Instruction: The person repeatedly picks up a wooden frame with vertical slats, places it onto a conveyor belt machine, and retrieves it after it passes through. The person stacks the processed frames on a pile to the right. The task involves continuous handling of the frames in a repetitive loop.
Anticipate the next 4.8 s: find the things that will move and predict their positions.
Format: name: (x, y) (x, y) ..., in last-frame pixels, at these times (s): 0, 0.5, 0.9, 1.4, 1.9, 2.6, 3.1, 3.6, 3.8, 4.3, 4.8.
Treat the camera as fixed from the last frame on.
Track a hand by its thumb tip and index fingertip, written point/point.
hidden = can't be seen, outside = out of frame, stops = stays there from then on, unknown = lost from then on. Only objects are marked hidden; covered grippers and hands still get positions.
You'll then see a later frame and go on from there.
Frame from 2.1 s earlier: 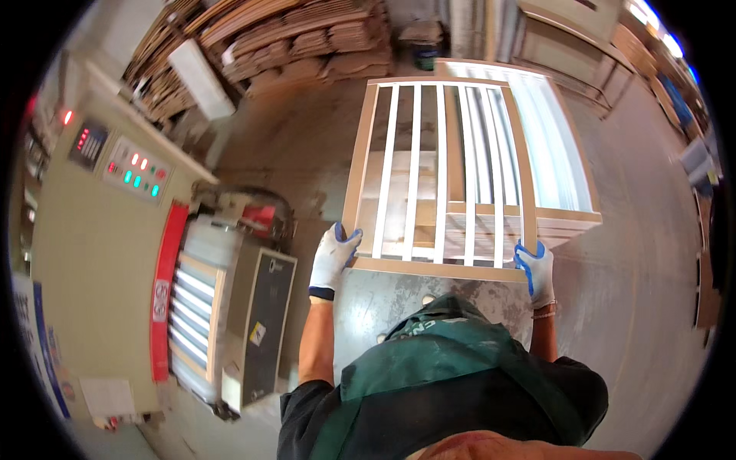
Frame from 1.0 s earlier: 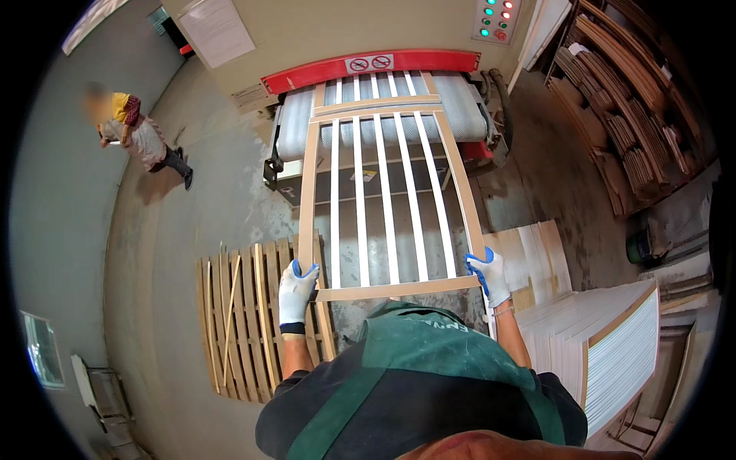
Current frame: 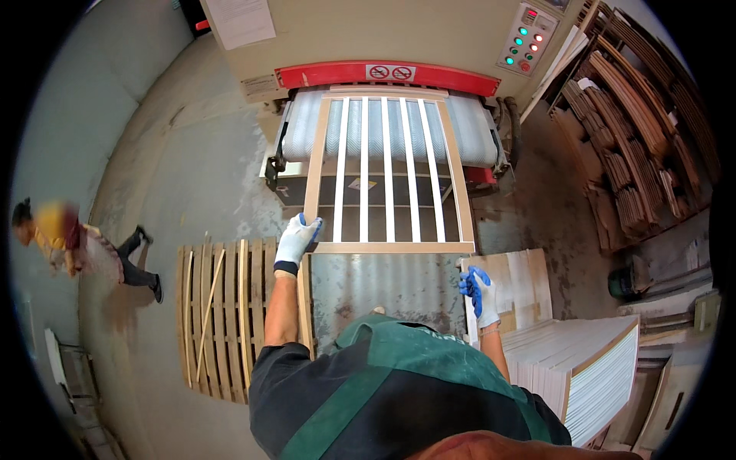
wooden frame with white slats: (388, 168) (383, 149) (375, 130) (385, 97) (385, 97) (385, 97) (385, 97) (385, 97) (385, 97) hidden hidden
wooden frame with white slats: (603, 385) (603, 385) (603, 385) (594, 366) (589, 358) (510, 245) (413, 208) (396, 181) (402, 175) (396, 158) (374, 134)
left hand: (320, 220)/(308, 219) (315, 191)/(306, 197) (319, 147)/(313, 142) (532, 305)/(533, 302) (564, 296)/(556, 286) (415, 258)/(406, 258) (329, 264)/(324, 270) (317, 232)/(312, 244) (321, 227)/(314, 236) (322, 208)/(318, 210) (311, 166)/(307, 174)
right hand: (474, 272)/(470, 268) (492, 304)/(490, 299) (567, 371)/(574, 366) (556, 444)/(555, 455) (530, 419)/(526, 424) (524, 342)/(528, 338) (475, 273)/(478, 267) (461, 242)/(464, 240) (471, 240)/(470, 237) (473, 305)/(470, 299) (561, 349)/(564, 340)

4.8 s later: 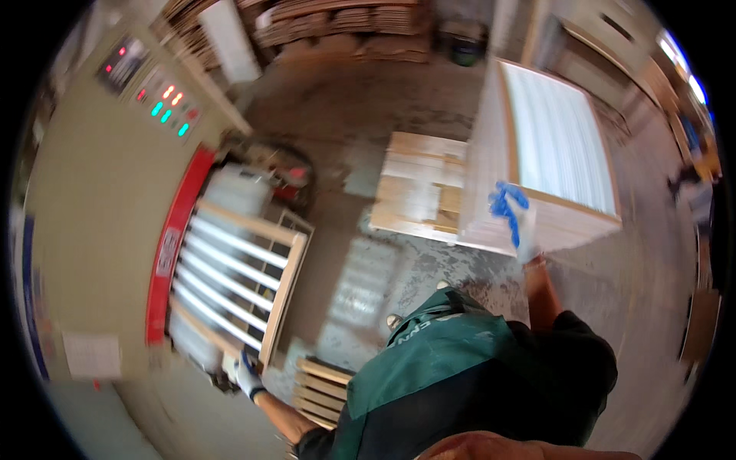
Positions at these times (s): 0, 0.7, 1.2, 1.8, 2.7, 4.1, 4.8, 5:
wooden frame with white slats: (230, 285) (204, 269) (204, 269) (204, 269) (204, 269) hidden hidden hidden
wooden frame with white slats: (557, 136) (547, 146) (516, 156) (359, 225) (280, 318) (225, 289) (198, 273) (198, 273)
wooden frame with white slats: hidden hidden hidden (562, 146) (562, 146) (562, 146) (545, 147) (547, 142)
left hand: (241, 351)/(247, 356) (448, 189)/(445, 184) (437, 181)/(424, 184) (335, 330)/(332, 334) (308, 396)/(317, 401) (227, 362)/(230, 361) (478, 171)/(469, 158) (494, 165)/(480, 154)
right hand: (507, 197)/(501, 185) (601, 219)/(610, 219) (557, 246)/(558, 245) (472, 237)/(472, 231) (365, 267)/(366, 262) (535, 188)/(535, 178) (602, 214)/(613, 216) (601, 217)/(611, 221)

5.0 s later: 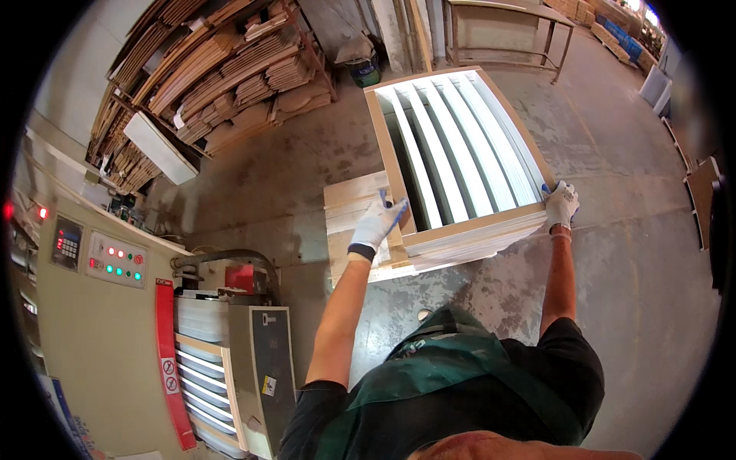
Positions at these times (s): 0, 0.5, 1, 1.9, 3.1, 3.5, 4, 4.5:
wooden frame with white slats: (458, 149) (441, 176) (346, 267) (269, 397) (240, 383) (206, 381) stops
wooden frame with white slats: hidden hidden (472, 156) (472, 156) (472, 156) (465, 149) (445, 162) (399, 223)
left hand: (407, 205)/(393, 197) (370, 245)/(361, 247) (333, 358)/(326, 357) (322, 452)/(328, 454) (271, 438)/(278, 441) (282, 358)/(283, 352) (376, 226)/(366, 219) (348, 299)/(342, 299)
right hand: (550, 191)/(563, 189) (518, 237)/(525, 243) (465, 270)/(468, 265) (330, 338)/(330, 327) (406, 269)/(404, 260) (544, 183)/(558, 174) (524, 217)/(538, 204) (492, 268)/(496, 267)

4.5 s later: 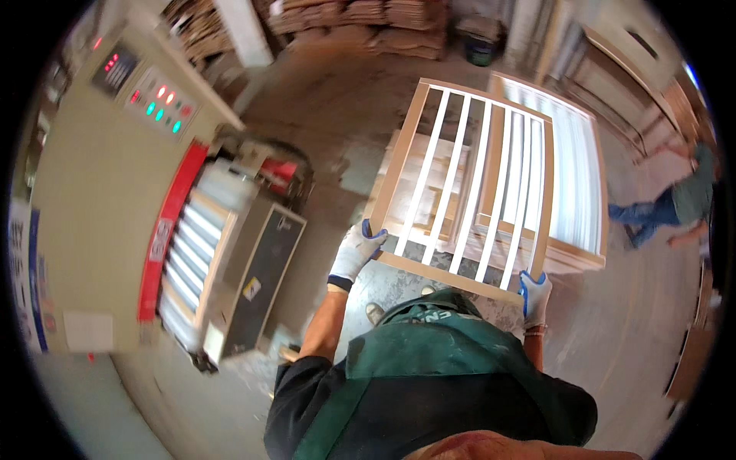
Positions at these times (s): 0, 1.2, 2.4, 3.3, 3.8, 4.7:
wooden frame with white slats: (469, 184) (266, 320) (234, 286) (183, 262) stops
wooden frame with white slats: (558, 170) (558, 170) (558, 170) (545, 163) (515, 168) (291, 275)
left hand: (383, 233)/(375, 231) (300, 405)/(298, 409) (249, 364)/(253, 370) (395, 233)/(397, 225) (432, 189)/(418, 189) (306, 368)/(306, 369)
right hand: (522, 270)/(524, 271) (352, 288)/(351, 275) (371, 270)/(370, 265) (593, 239)/(605, 240) (541, 266)/(548, 268) (404, 255)/(405, 238)

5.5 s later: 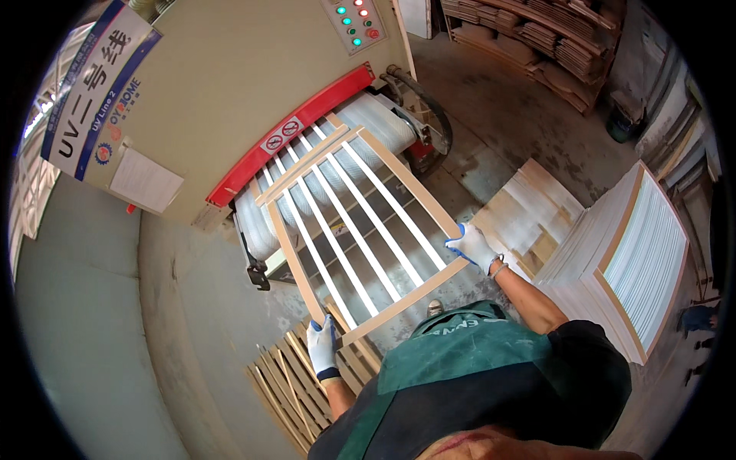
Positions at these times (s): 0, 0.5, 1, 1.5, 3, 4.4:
wooden frame with white slats: (361, 228) (357, 211) (347, 176) (375, 151) hidden (301, 153)
wooden frame with white slats: (644, 259) (644, 259) (644, 259) (644, 259) (640, 243) (346, 244)
left hand: (331, 319)/(330, 326) (326, 293)/(326, 302) (322, 252)/(324, 265) (400, 211)/(396, 223) (568, 203)/(560, 202) (322, 323)/(324, 331)
right hand: (449, 243)/(456, 235) (457, 242)/(461, 233) (495, 258)/(502, 258) (549, 268)/(550, 274) (611, 313)/(612, 320) (445, 250)/(449, 249)

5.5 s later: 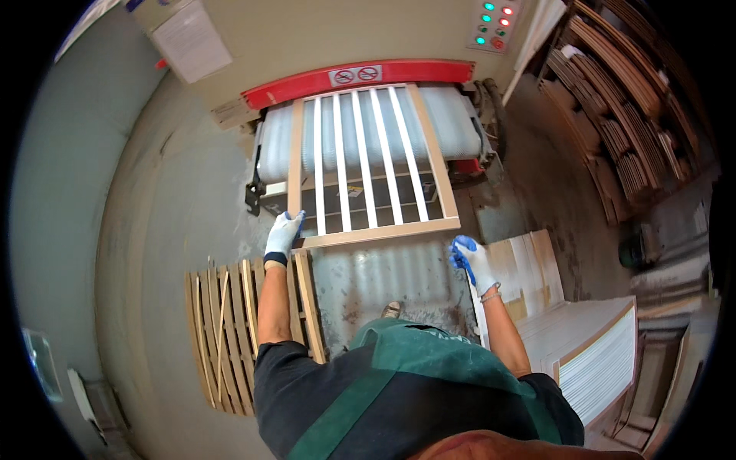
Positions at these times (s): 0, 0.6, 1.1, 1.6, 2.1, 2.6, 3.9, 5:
wooden frame with white slats: (366, 159) (356, 129) (356, 109) (356, 109) (356, 109) (356, 109) hidden hidden
wooden frame with white slats: (598, 368) (598, 368) (593, 345) (586, 337) (534, 260) (415, 216) (384, 168) (414, 126)
wooden frame with white slats: hidden hidden hidden hidden (604, 359) (604, 359) (604, 359) (598, 341)
left hand: (301, 214)/(297, 221) (335, 171)/(322, 163) (526, 305)/(531, 301) (534, 288)/(526, 277) (441, 276)/(431, 271) (338, 297)/(335, 300) (317, 238)/(314, 247) (499, 273)/(499, 274)
right hand: (457, 244)/(454, 242) (552, 355)/(555, 352) (560, 419)/(563, 425) (523, 401)/(522, 404) (524, 355)/(528, 352) (486, 274)/(493, 264) (482, 246)/(484, 239) (561, 413)/(566, 419)

